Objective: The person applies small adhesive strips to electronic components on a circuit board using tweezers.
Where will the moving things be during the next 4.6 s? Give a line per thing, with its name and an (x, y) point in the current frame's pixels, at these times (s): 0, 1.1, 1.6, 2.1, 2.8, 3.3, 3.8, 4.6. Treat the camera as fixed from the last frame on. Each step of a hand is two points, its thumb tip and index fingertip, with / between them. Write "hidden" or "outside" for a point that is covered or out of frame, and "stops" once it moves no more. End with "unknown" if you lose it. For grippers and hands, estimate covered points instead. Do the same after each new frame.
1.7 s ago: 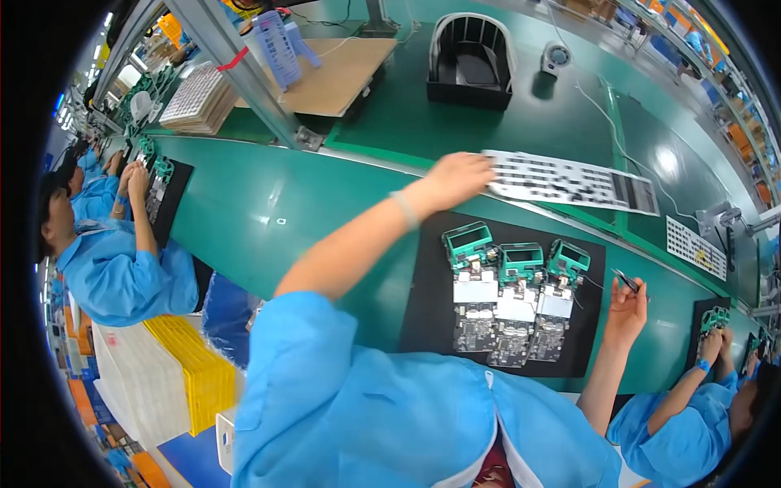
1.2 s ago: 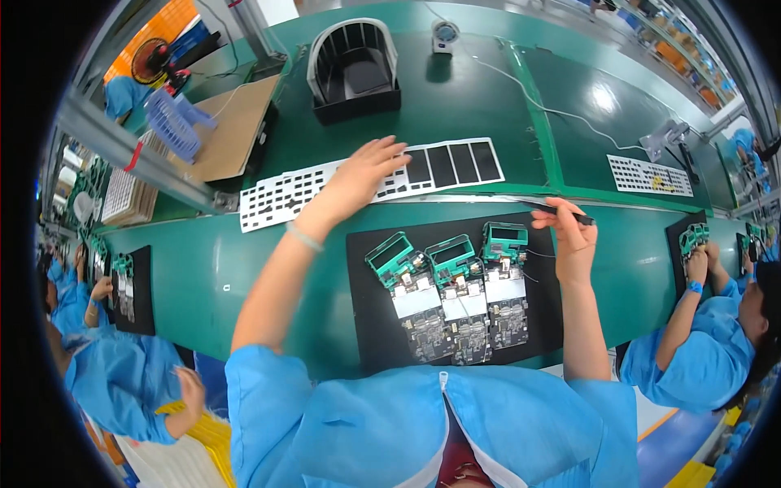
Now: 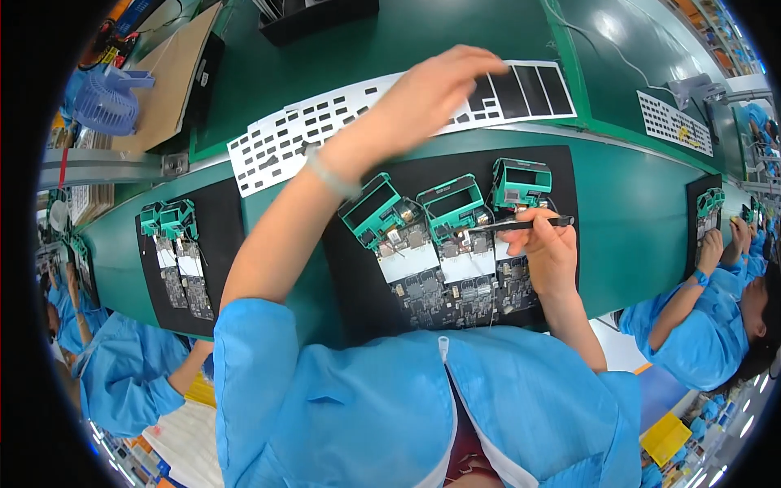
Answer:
black tweezers: (525, 224) (525, 214) (523, 211) (524, 211) (522, 205) (557, 109) (527, 119) (552, 102)
left hand: (476, 87)/(499, 71) (413, 281)/(418, 264) (413, 278)/(419, 262) (420, 272)/(427, 259) (424, 255)/(441, 231) (453, 92)/(494, 77) (453, 87)/(487, 70) (459, 109)/(486, 100)
right hand: (541, 220)/(519, 217) (536, 209)/(514, 210) (534, 203)/(513, 204) (539, 202)/(517, 203) (530, 197)/(511, 199) (565, 103)/(548, 99) (512, 118)/(494, 128) (552, 95)/(539, 91)

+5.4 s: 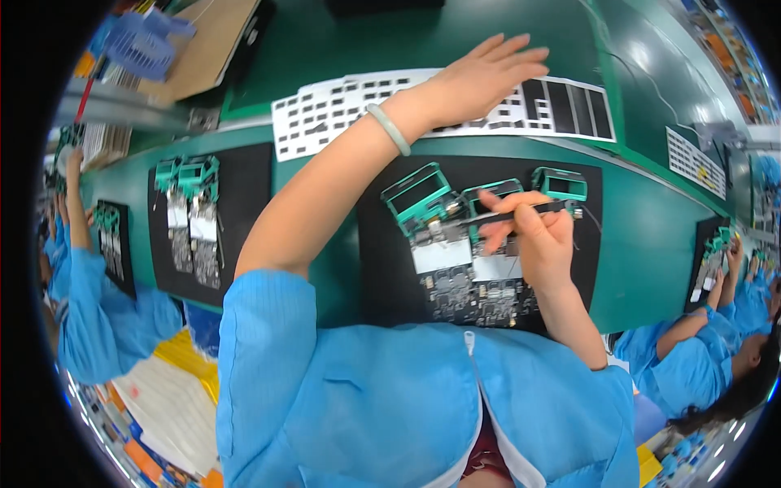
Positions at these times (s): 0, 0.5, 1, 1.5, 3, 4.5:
black tweezers: (510, 215) (500, 206) (499, 207) (614, 205) (479, 89) (371, 208)
left hand: (505, 85)/(542, 75) (333, 175)/(365, 156) (380, 245)/(402, 221) (327, 184)/(348, 162) (246, 129)/(264, 99) (270, 256)/(271, 241)
right hand: (523, 206)/(499, 209) (509, 200)/(488, 199) (505, 202)/(485, 198) (636, 206)/(612, 189) (482, 88)/(476, 78) (394, 205)/(374, 201)

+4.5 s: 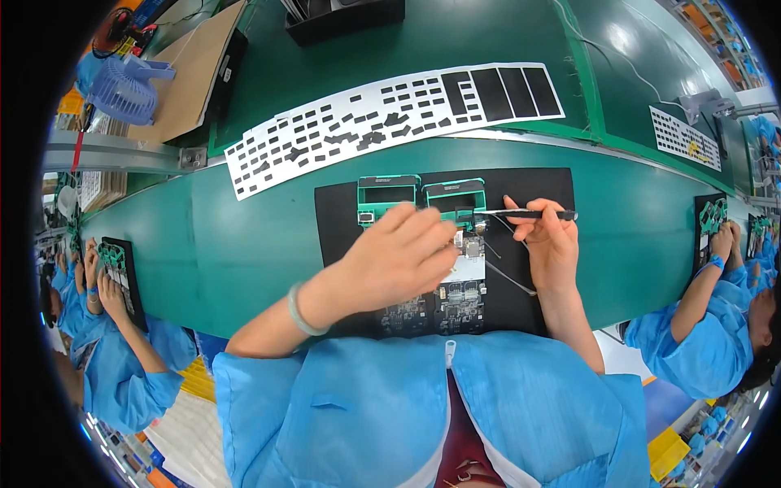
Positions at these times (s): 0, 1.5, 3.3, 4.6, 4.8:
black tweezers: (527, 213) (518, 226) (459, 221) (561, 278) (523, 390)
black tray with two circuit boards: (445, 256) (445, 256) (445, 256) (445, 256) (466, 254)
left hand: (432, 270)/(448, 255) (413, 259)/(432, 240) (377, 237)/(387, 177) (437, 164)/(429, 121) (357, 169)/(365, 128)
right hand: (549, 210)/(529, 208) (530, 223)/(512, 217) (465, 216)/(448, 210) (600, 269)/(562, 283) outside

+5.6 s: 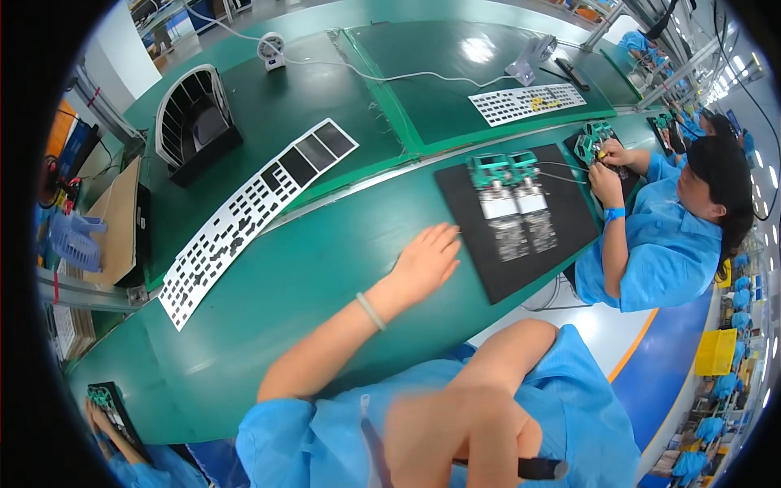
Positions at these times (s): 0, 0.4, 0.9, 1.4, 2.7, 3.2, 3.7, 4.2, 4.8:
black tweezers: (506, 466) (421, 460) (302, 210) (309, 199) (294, 230) (289, 230) (286, 222) (269, 303) (439, 257)
black tray with two circuit boards: (519, 217) (527, 147) stops
black tray with three circuit boards: (112, 415) (112, 415) (112, 415) (112, 415) (112, 415) (112, 415) (141, 378) (199, 363) (326, 309)
left hand: (453, 264)/(456, 244) (285, 213)/(264, 184) (285, 215)/(277, 187) (318, 235)/(306, 200) (312, 230)/(297, 208) (314, 232)/(302, 223) (135, 344)/(131, 333) (141, 373)/(132, 369) (255, 360)/(223, 344)
right hand: outside outside (324, 189)/(321, 208) (326, 186)/(313, 189) (306, 216)/(296, 227) (300, 214)/(291, 227) (300, 209)/(285, 216) (277, 288)/(264, 299) (460, 241)/(442, 248)

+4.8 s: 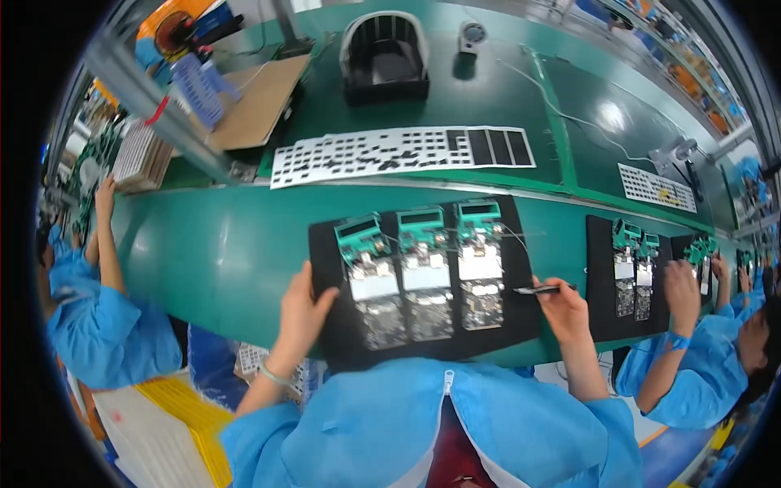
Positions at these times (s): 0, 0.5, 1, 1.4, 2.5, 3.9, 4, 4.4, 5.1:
black tweezers: (543, 289) (545, 186) (491, 154) (535, 246) (532, 248) (501, 138) (499, 140) (496, 203) (499, 139)
left hand: (332, 294)/(308, 264) (434, 177)/(454, 157) (449, 189)/(464, 157) (441, 171)/(457, 143) (455, 253)/(479, 231) (462, 174)/(472, 146) stops
right hand: (566, 285)/(549, 283) (558, 187)/(543, 180) (486, 150)/(481, 148) (550, 240)/(533, 238) (545, 244)/(530, 242) (496, 135)/(491, 133) (493, 135)/(490, 133) (506, 199)/(490, 197) (493, 136)/(489, 135)

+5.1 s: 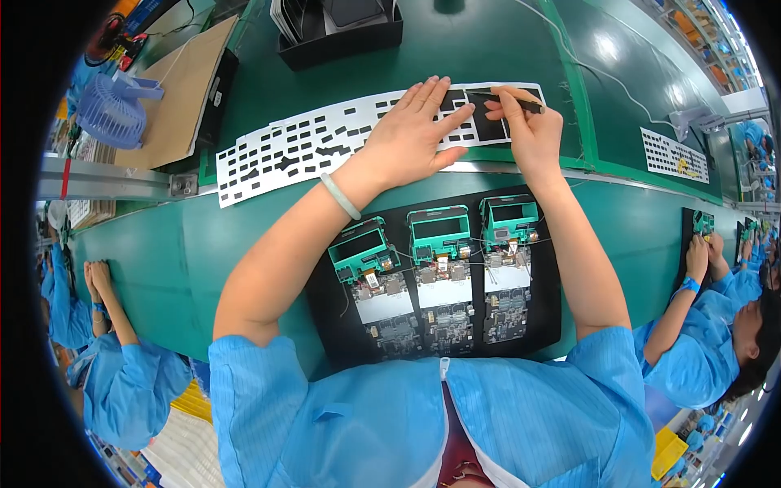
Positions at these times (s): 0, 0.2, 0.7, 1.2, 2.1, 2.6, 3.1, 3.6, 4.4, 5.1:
black tweezers: (509, 99) (516, 102) (503, 252) (501, 255) (579, 191) (503, 106) (436, 256) (433, 273) (434, 244) (434, 245)
left hand: (461, 147)/(471, 108) (464, 146)/(478, 109) (403, 148)/(427, 126) (359, 260)/(385, 236) (418, 246)/(434, 222) (457, 152)/(469, 114) (355, 261)/(364, 206) (360, 277)/(373, 279) (362, 295)/(330, 204) (366, 290)/(342, 214)
right hand: (502, 96)/(494, 93) (526, 93)/(503, 94) (518, 249)/(497, 245) (514, 252)/(493, 246) (580, 186)/(557, 176) (501, 98)/(485, 102) (441, 250)/(421, 251) (449, 275)/(428, 264) (439, 237)/(420, 240) (436, 240)/(420, 243)

